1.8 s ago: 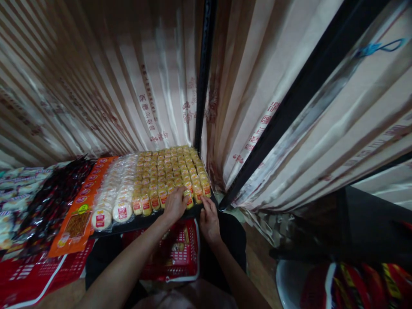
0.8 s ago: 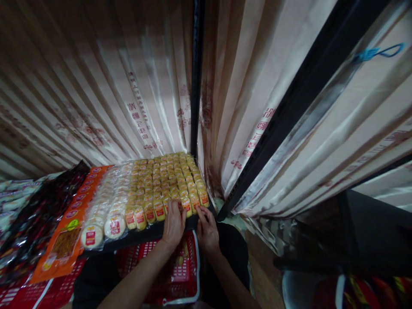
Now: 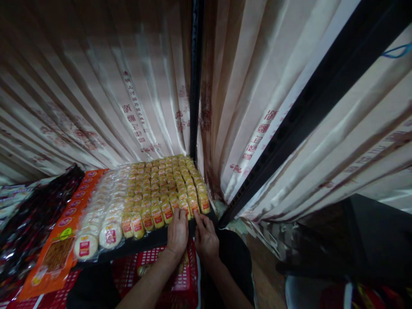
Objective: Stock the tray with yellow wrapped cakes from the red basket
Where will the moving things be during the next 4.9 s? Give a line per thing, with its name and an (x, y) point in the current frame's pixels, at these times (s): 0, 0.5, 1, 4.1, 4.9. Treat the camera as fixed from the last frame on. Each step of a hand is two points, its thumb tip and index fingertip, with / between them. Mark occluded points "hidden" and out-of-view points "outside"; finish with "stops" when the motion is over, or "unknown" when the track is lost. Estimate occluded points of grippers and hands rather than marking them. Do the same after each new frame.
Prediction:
yellow wrapped cake: hidden hidden hidden (150, 271) (154, 262)
left hand: (184, 216)/(187, 215) (188, 218)/(191, 217) (187, 216)/(191, 217) (148, 271)/(149, 265) (153, 266)/(154, 253)
right hand: (199, 228)/(194, 210) (205, 211)/(213, 198) (197, 205)/(206, 192) (152, 275)/(148, 273) (162, 278)/(165, 255)

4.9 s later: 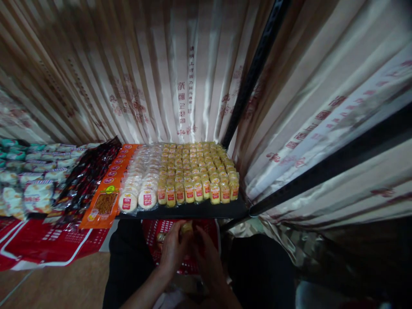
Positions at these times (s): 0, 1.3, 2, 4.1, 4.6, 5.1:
yellow wrapped cake: (187, 228) (207, 195) stops
left hand: (188, 231)/(187, 222) (205, 197)/(205, 186) (204, 196)/(203, 191) unknown
right hand: (194, 243)/(195, 227) (218, 213)/(217, 199) (218, 211)/(217, 197) (165, 244)/(165, 245) unknown

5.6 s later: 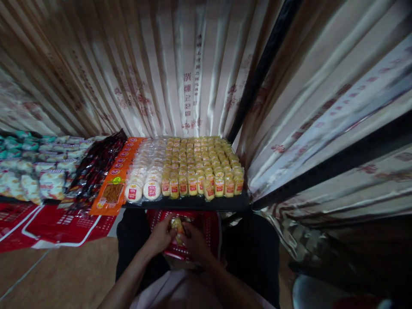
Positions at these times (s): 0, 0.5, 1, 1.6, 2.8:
yellow wrapped cake: (176, 226) (182, 202) (184, 193) (184, 192) (184, 187)
left hand: (175, 229)/(176, 215) (179, 206)/(179, 198) (180, 194)/(180, 185) (181, 189)/(180, 181) (181, 194)/(182, 196)
right hand: (181, 235)/(178, 227) (184, 214)/(184, 204) (190, 211)/(186, 197) (190, 209)/(185, 193) (185, 208)/(183, 193)

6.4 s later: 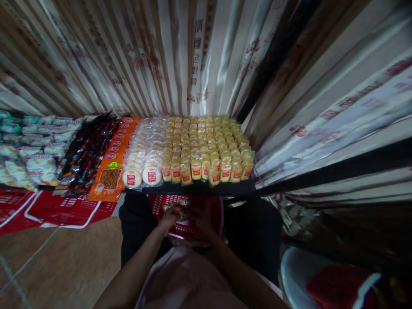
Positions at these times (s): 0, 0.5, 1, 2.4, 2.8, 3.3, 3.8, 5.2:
yellow wrapped cake: (182, 212) (186, 216) (186, 214) (191, 194) (199, 180) (199, 177) (199, 176) hidden
left hand: (180, 217)/(181, 211) (180, 224)/(181, 212) (175, 218)/(175, 215) (189, 198)/(188, 190) (197, 183)/(199, 172) (195, 180)/(198, 167) (194, 183)/(197, 178) (174, 186)/(178, 184)
right hand: (188, 210)/(187, 207) (201, 217)/(192, 209) (197, 220)/(191, 207) (200, 207)/(202, 195) (204, 199)/(203, 186) (204, 196)/(201, 183) (203, 194)/(199, 180) (187, 182)/(179, 175)

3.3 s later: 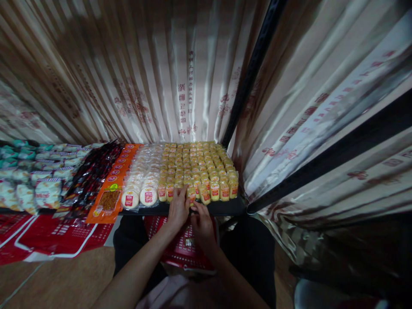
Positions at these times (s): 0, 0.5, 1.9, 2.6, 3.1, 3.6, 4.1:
left hand: (187, 198)/(189, 186) (186, 202)/(189, 197) (168, 205)/(172, 203) (168, 197)/(169, 189) (171, 194)/(173, 186) stops
right hand: (195, 214)/(192, 202) (194, 212)/(190, 198) (179, 201)/(173, 194) (169, 185)/(168, 178) (174, 177)/(171, 174) (167, 173)/(167, 172) (166, 169)/(168, 165)

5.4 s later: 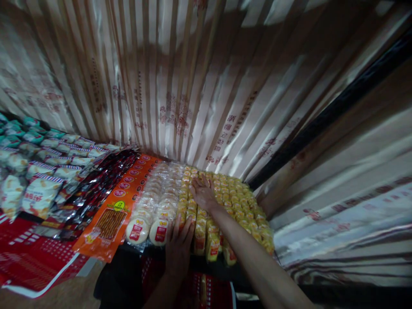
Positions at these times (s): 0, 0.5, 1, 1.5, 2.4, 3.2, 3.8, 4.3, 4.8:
left hand: (190, 237)/(195, 224) (188, 236)/(195, 223) (190, 236)/(196, 223) (192, 237)/(194, 223) (189, 238)/(193, 227) (180, 254)/(183, 235) (180, 251)/(185, 233) (186, 248)/(187, 228) (188, 249)/(186, 228)
right hand: (191, 187)/(191, 182) (192, 178)/(192, 174) (193, 174)/(193, 172) (196, 184)/(192, 179) (192, 225)/(187, 225) (194, 227)/(188, 227) (194, 226)/(189, 225) (185, 202)/(183, 195) (181, 198)/(180, 193)

